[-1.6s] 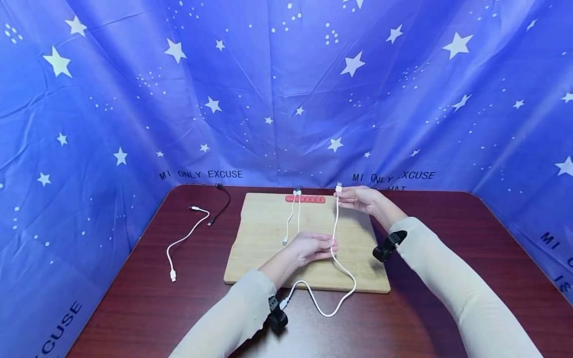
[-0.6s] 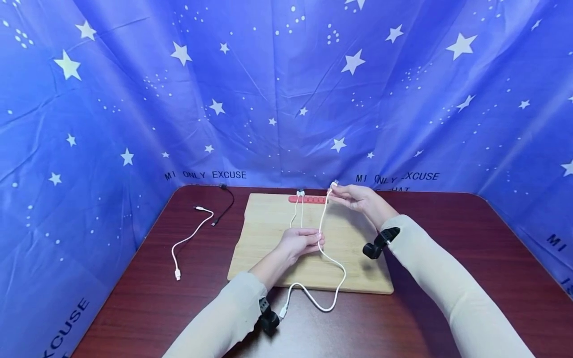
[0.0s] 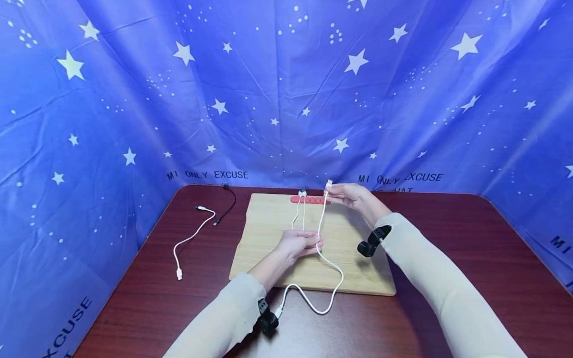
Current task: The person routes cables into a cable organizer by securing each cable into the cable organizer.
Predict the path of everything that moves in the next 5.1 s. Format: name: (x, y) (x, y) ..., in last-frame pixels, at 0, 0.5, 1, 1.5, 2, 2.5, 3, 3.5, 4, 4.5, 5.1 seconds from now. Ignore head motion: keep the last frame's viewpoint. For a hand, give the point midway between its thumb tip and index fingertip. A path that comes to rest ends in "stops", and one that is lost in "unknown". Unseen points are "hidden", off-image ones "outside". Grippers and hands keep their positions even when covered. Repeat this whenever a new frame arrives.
long white USB cable: (333, 265) (333, 265) (334, 265) (333, 263) (334, 264) (330, 262) (331, 258) (332, 255) (328, 254) (337, 251) (333, 250)
left hand: (324, 238) (326, 239) (326, 238) (324, 236) (324, 236) (322, 235) (322, 231) (323, 230) (318, 229) (328, 226) (323, 227)

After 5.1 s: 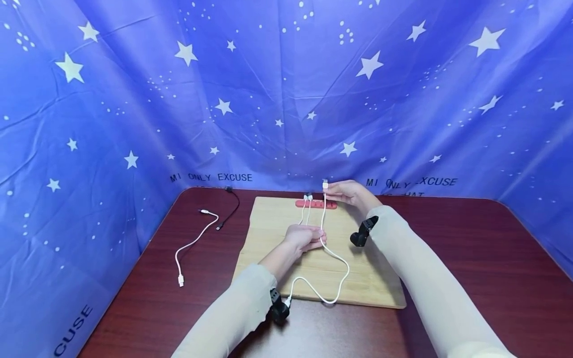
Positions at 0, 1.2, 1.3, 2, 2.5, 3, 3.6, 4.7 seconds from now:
long white USB cable: (339, 258) (332, 255) (331, 256) (328, 255) (326, 253) (325, 255) stops
left hand: (328, 233) (320, 233) (319, 232) stops
right hand: (331, 190) (323, 192) (322, 192) (319, 194) stops

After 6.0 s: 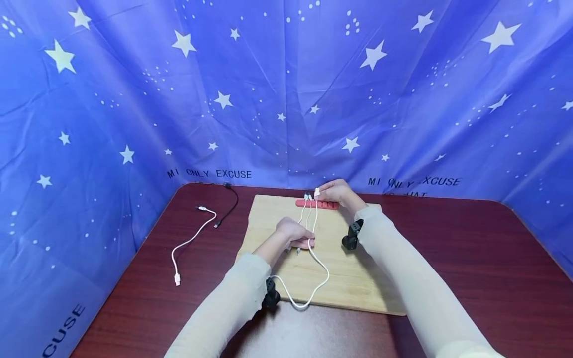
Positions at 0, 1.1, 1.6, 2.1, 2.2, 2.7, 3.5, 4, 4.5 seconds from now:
long white USB cable: (321, 263) (317, 291) (322, 302) (325, 320) stops
left hand: (317, 238) (313, 234) (309, 231) (300, 227) (297, 226) (278, 222) (250, 218) (235, 214) (222, 211)
right hand: (321, 195) (326, 193) (331, 195) (330, 200) (329, 201) (322, 206) (305, 214) (296, 220) (291, 224)

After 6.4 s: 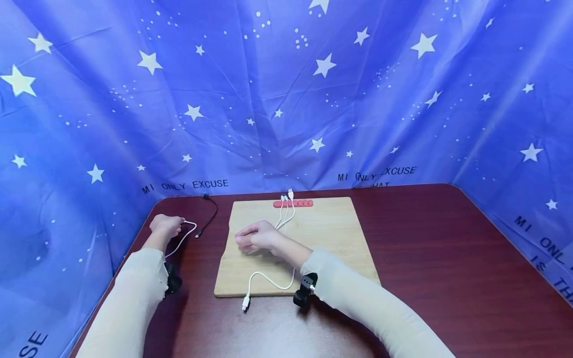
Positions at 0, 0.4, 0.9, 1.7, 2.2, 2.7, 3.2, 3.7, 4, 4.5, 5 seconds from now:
shorter white USB cable: hidden (184, 237) (185, 234) (183, 235) (185, 236) (202, 240) (211, 236) (215, 241) (219, 244) (226, 242) (229, 242)
right hand: (239, 240) (233, 241) (217, 246) (207, 245) (204, 244) (214, 234) (216, 227) (216, 230) (219, 231) (224, 240) (229, 247)

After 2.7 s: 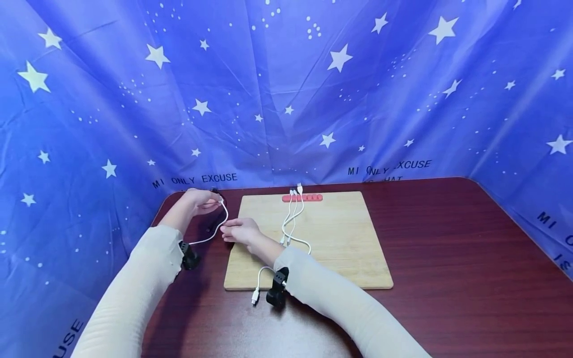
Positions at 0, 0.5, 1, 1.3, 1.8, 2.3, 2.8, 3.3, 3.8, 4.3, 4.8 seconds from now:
shorter white USB cable: (211, 238) (219, 233) (223, 238) (228, 241) (235, 238) (238, 238) (250, 236) (253, 236) (265, 234) stops
left hand: (223, 200) (231, 197) (235, 198) (237, 198) (231, 189) (232, 183) (238, 176) (245, 180) stops
right hand: (224, 229) (226, 222) (226, 225) (229, 226) (234, 235) (239, 242) (248, 258) (263, 269) (275, 267) (277, 265) (279, 266)

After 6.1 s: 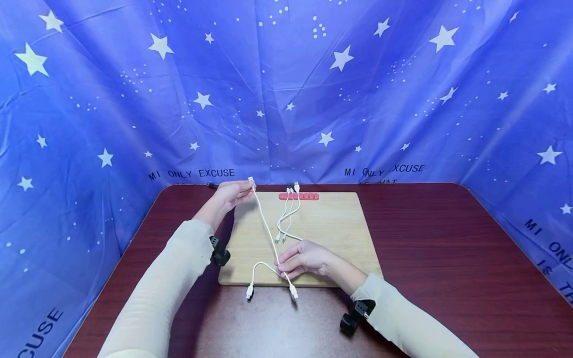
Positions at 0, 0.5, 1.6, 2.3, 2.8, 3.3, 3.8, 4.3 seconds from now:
shorter white USB cable: (270, 236) (273, 236) (287, 236) (297, 233) (299, 234) (305, 233) stops
left hand: (257, 183) (260, 184) (274, 183) (283, 183) (294, 182) (301, 182) (305, 185) (306, 187)
right hand: (281, 270) (285, 270) (296, 268) (306, 262) (308, 262) (313, 259) stops

